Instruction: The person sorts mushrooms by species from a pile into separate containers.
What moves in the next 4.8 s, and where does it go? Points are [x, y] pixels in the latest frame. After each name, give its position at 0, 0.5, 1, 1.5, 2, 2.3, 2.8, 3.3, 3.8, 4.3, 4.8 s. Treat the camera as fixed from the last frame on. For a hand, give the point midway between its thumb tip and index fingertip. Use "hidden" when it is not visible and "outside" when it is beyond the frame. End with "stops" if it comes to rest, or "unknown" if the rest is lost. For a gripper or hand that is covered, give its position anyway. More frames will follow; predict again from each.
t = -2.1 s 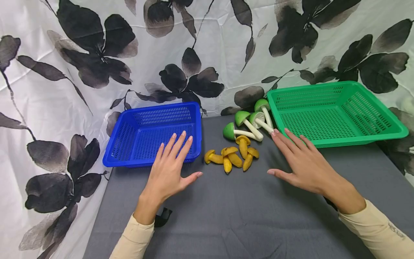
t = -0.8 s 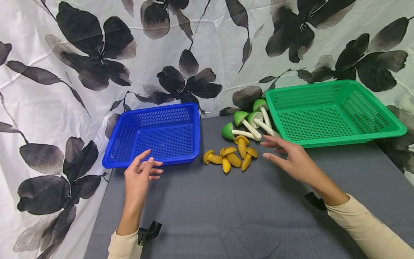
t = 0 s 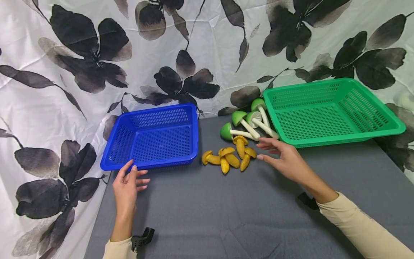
yellow toy mushroom: [247, 158] [247, 158] [247, 158] [247, 158] [247, 158] [246, 158] [248, 159] [249, 159] [246, 154] [242, 150] [237, 146]
right hand: [263, 148] [261, 148] [258, 149] [256, 149] [253, 152] [253, 152] [254, 154] [253, 151] [249, 147] [246, 142] [241, 138]

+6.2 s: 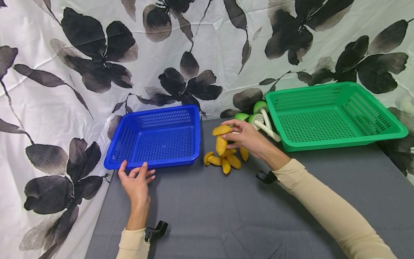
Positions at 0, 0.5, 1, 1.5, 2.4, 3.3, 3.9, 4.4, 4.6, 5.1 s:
yellow toy mushroom: [221, 139] [212, 138] [204, 135] [198, 131] [188, 127] [182, 141] stops
right hand: [226, 131] [217, 130] [210, 127] [203, 123] [192, 120] [195, 114] [203, 116] [213, 120] [217, 121] [227, 131]

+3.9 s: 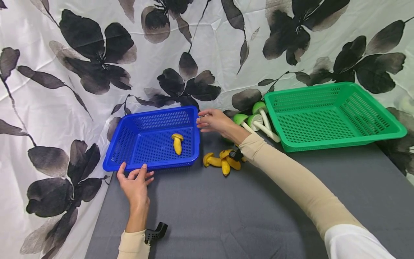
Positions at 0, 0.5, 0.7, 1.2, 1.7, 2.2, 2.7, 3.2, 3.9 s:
right hand: [203, 117] [212, 121] [216, 122] [226, 132] [233, 143] [237, 150] [236, 154] stops

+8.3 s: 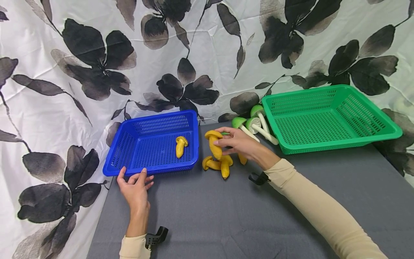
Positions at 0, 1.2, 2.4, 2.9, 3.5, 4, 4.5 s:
yellow toy mushroom: [215, 145] [205, 140] [188, 138] [182, 137] [177, 133] [174, 127] [155, 156]
right hand: [218, 137] [208, 133] [192, 131] [185, 131] [180, 128] [179, 123] [185, 121]

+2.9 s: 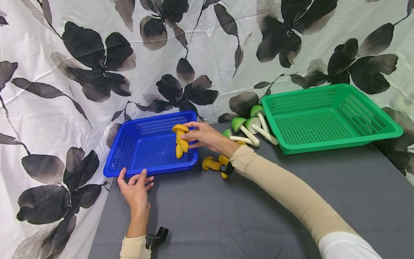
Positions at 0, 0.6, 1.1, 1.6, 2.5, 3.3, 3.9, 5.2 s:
yellow toy mushroom: [182, 137] [176, 133] [174, 128] [154, 157] stops
right hand: [185, 132] [180, 128] [179, 123] [184, 122] [205, 127] [219, 137] [224, 144] [228, 162]

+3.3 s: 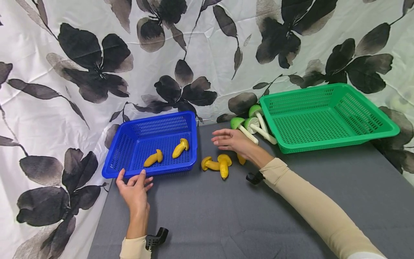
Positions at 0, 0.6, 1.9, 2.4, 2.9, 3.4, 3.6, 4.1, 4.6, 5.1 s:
yellow toy mushroom: [224, 166] [224, 166] [224, 169] [223, 168] [223, 166] [223, 163] [222, 161] [221, 158] [218, 153] [213, 148]
right hand: [219, 138] [224, 144] [228, 163] [228, 162] [227, 159] [226, 155] [226, 154] [225, 150] [222, 145] [218, 141]

